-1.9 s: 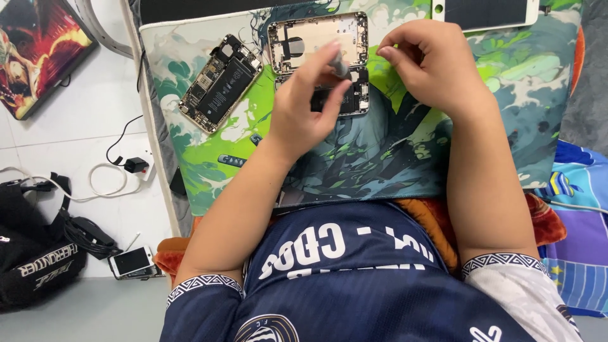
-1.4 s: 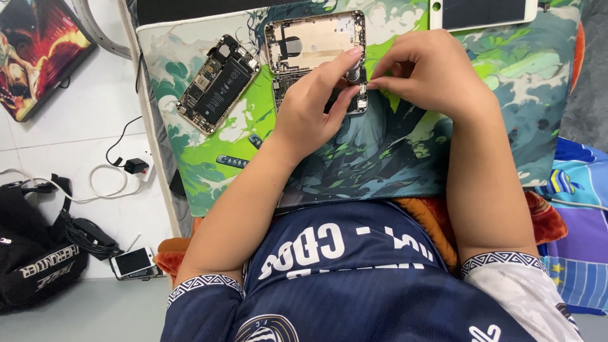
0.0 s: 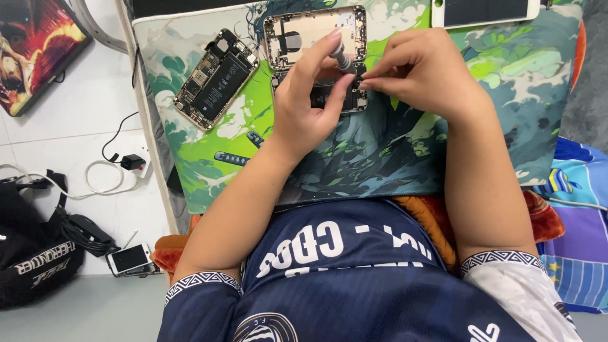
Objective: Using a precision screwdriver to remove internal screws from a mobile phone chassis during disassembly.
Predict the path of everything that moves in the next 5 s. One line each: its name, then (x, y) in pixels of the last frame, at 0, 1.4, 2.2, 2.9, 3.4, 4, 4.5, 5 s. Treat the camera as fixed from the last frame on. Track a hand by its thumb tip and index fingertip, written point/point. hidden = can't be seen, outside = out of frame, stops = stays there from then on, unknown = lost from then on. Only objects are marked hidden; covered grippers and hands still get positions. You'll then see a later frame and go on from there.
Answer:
silver precision screwdriver: (341, 60) hidden hidden (357, 94) stops
left hand: (350, 77)/(335, 44) (342, 117)/(373, 99) (350, 121)/(379, 93) (356, 104)/(363, 79) (357, 104)/(366, 78) (341, 129)/(365, 105) (358, 105)/(363, 78) (358, 105)/(361, 79)
right hand: (362, 83)/(367, 81) (370, 83)/(377, 81) (377, 80)/(379, 81) (372, 81)/(378, 81) (373, 80)/(379, 81) (378, 80)/(380, 81) (374, 82)/(381, 82) (373, 81)/(381, 82)

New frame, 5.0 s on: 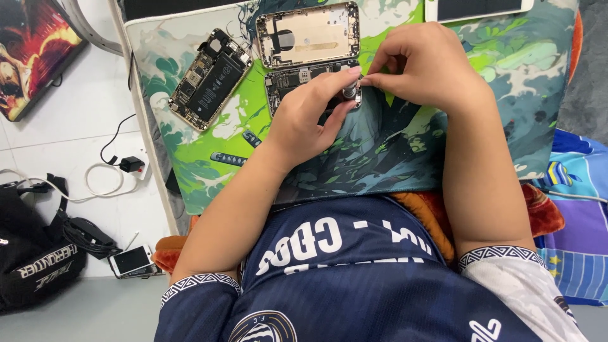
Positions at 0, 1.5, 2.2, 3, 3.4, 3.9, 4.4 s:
left hand: (352, 103)/(353, 76) (350, 103)/(356, 80) (364, 115)/(357, 94) (341, 116)/(369, 91) (351, 101)/(357, 78) (350, 102)/(354, 79) (348, 113)/(373, 106)

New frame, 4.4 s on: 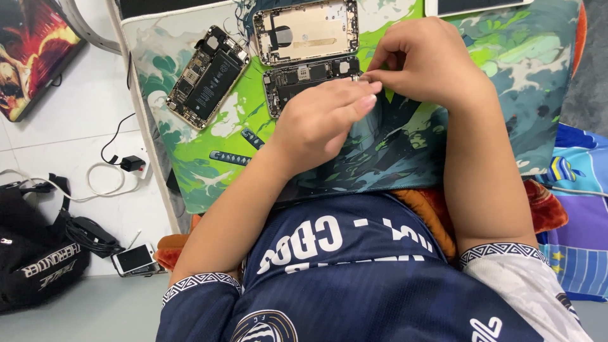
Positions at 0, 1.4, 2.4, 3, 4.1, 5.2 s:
silver precision screwdriver: hidden hidden hidden (348, 99) (278, 65) (291, 59)
open phone chassis with black battery and dark board: (313, 86) (315, 89) (312, 92) (314, 92) (312, 94) (312, 99)
left hand: (348, 109)/(373, 102) (349, 107)/(354, 95) (352, 106)/(352, 92) (350, 108)/(347, 94) (295, 75)/(263, 54) (300, 67)/(281, 42)
right hand: (372, 76)/(376, 75) (370, 81)/(388, 81) (364, 114)/(375, 119) (365, 113)/(378, 121) (377, 101)/(378, 104) (357, 113)/(366, 116)

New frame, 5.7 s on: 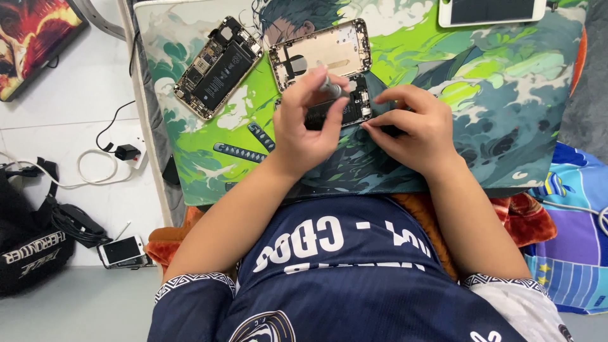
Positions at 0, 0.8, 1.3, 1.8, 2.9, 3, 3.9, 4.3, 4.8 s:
silver precision screwdriver: (330, 87) (310, 65) (353, 82) (360, 80) (363, 81) (364, 81) hidden hidden (355, 71)
left hand: (346, 101)/(325, 75) (318, 73)/(303, 50) (360, 94)/(353, 70) (366, 92)/(361, 68) (366, 93)/(365, 68) (367, 94)/(367, 69) (357, 113)/(399, 85) (358, 102)/(384, 78) (360, 87)/(349, 55)
right hand: (364, 120)/(375, 125) (349, 119)/(360, 124) (387, 102)/(391, 105) (366, 116)/(378, 118) (367, 116)/(378, 119) (367, 116)/(378, 119) (369, 114)/(379, 118) (367, 115)/(380, 119) (377, 108)/(381, 109)

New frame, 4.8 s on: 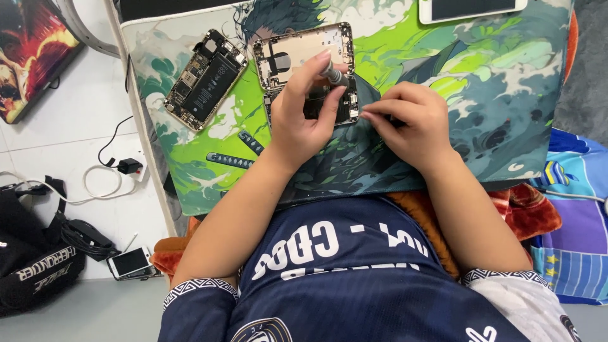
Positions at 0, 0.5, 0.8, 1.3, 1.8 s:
silver precision screwdriver: (333, 75) (344, 82) (350, 85) (346, 83) (351, 87)
left hand: (342, 90)/(326, 61) (350, 108)/(372, 95) (347, 106)/(378, 90) (350, 94)/(347, 70) (350, 93)/(354, 72)

